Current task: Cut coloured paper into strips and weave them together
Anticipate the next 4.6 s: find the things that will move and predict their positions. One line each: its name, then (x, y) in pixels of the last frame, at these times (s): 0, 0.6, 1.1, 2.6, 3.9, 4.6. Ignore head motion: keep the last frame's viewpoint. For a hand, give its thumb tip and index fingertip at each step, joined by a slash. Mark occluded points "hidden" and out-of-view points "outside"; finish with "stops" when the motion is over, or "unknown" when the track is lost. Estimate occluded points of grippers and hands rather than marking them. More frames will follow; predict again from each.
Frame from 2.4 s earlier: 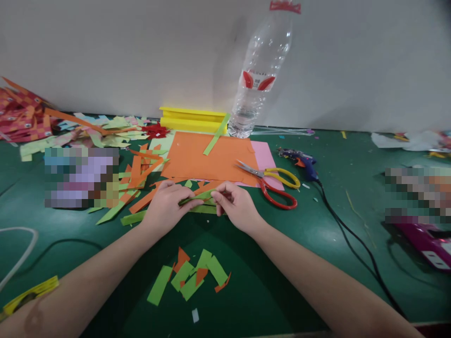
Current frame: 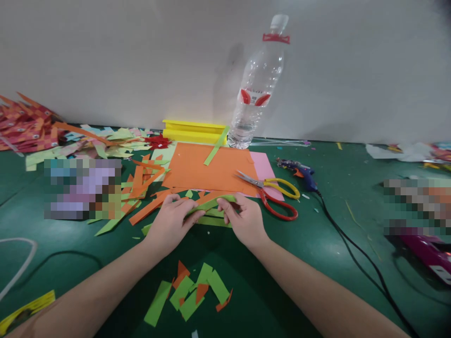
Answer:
green paper strip: (206, 206) (211, 209) (218, 201) (228, 201) (233, 204) (239, 203)
right hand: (219, 199)/(221, 210) (207, 215)/(210, 218) (217, 199)/(223, 213) (213, 205)/(221, 215) (210, 209)/(221, 221) (211, 207)/(222, 218)

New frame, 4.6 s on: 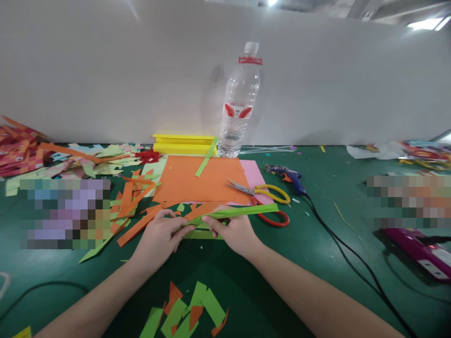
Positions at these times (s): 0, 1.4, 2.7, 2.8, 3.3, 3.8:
green paper strip: (229, 213) (227, 213) (210, 206) (211, 207) (204, 218) (194, 212)
left hand: (194, 224)/(185, 239) (192, 223)/(187, 232) (193, 224)/(182, 241) (191, 222)/(186, 231) (188, 221)/(191, 223) (182, 214)/(180, 217)
right hand: (201, 219)/(213, 230) (202, 218)/(212, 230) (208, 209)/(217, 220) (207, 210)/(216, 222) (198, 226)/(201, 227) (210, 205)/(211, 212)

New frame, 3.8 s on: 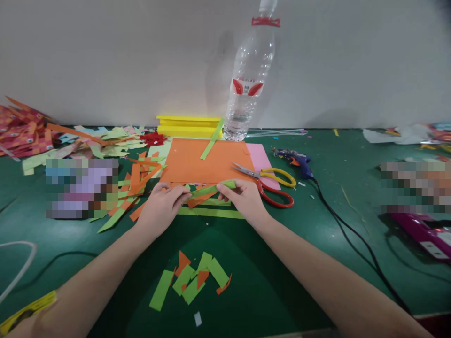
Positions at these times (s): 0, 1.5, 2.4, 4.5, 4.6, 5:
green paper strip: (201, 192) (203, 202) (204, 212) hidden hidden (193, 218)
left hand: (189, 194)/(188, 197) (194, 200)/(188, 204) (195, 204)/(189, 209) unknown
right hand: (217, 186)/(217, 192) (215, 197)/(220, 202) (219, 207)/(236, 216) (235, 191)/(246, 202) (236, 189)/(246, 199) (261, 183)/(261, 182)

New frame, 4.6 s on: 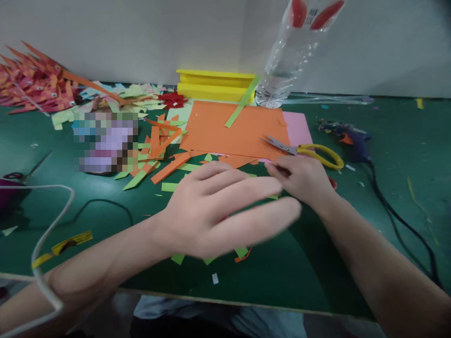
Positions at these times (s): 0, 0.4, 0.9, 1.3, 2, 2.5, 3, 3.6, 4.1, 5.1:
green paper strip: hidden (215, 190) (206, 188) (208, 188) (206, 188) (202, 185) stops
scissors with red and yellow handles: (302, 156) (302, 156) (300, 156) (300, 157) (303, 159) (291, 167) (291, 183) (284, 189) (288, 187) (286, 183)
left hand: (258, 205)/(274, 196) (232, 200)/(231, 194) (220, 184)/(224, 184) (228, 192)/(230, 184) (225, 190)/(227, 188) (220, 184)/(222, 184) (223, 181)/(224, 176) (220, 179)/(231, 178) (226, 186)/(233, 182) (222, 185)/(237, 181)
right hand: (267, 165)/(277, 177) (301, 160)/(300, 159) (301, 163)/(311, 154) (316, 162)/(308, 156) (320, 160)/(305, 153) (292, 188)/(289, 158) (288, 200)/(285, 169) (288, 201)/(280, 180) (293, 198)/(284, 177) (295, 193)/(283, 169)

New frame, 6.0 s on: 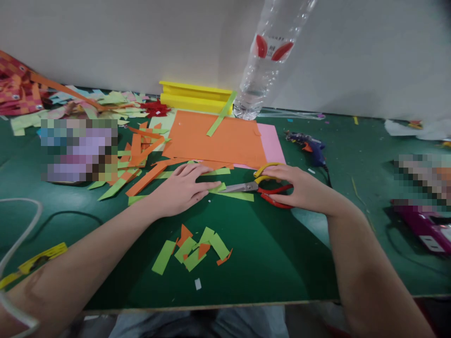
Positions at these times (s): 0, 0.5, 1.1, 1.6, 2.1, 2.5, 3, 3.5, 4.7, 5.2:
left hand: (205, 190)/(219, 185) (201, 188)/(219, 185) (203, 187)/(220, 181) (200, 189)/(218, 184) (199, 189)/(218, 185) (199, 189)/(218, 184) (198, 188)/(219, 184) (198, 187)/(218, 184) stops
right hand: (269, 195)/(256, 180) (268, 196)/(256, 179) (267, 195)/(257, 178) (265, 196)/(256, 182) (265, 197)/(258, 182) (267, 199)/(260, 183) (265, 199)/(259, 184) (262, 202)/(253, 186) (265, 204)/(258, 185) (265, 204)/(256, 186)

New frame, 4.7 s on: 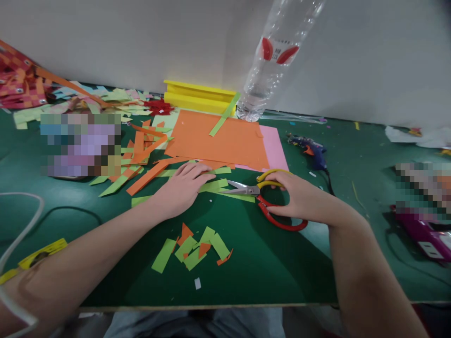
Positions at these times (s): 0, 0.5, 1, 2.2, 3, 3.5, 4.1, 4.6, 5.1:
scissors with red and yellow handles: (264, 193) (262, 195) (262, 194) (260, 190) (257, 193) (252, 194) (248, 200) (253, 192) (258, 199)
left hand: (197, 183)/(214, 179) (198, 183)/(214, 179) (192, 185)/(219, 180) (192, 184)/(218, 183) (191, 185)/(217, 184) (191, 184)/(218, 184) (192, 180)/(216, 176) (200, 183)/(208, 171) (207, 180)/(209, 167)
right hand: (266, 206)/(259, 186) (266, 206)/(257, 187) (267, 206)/(257, 188) (266, 201)/(256, 185) (262, 204)/(251, 187) (257, 205)/(246, 189) (254, 211)/(246, 194) (256, 203)/(251, 186) (260, 210)/(255, 191)

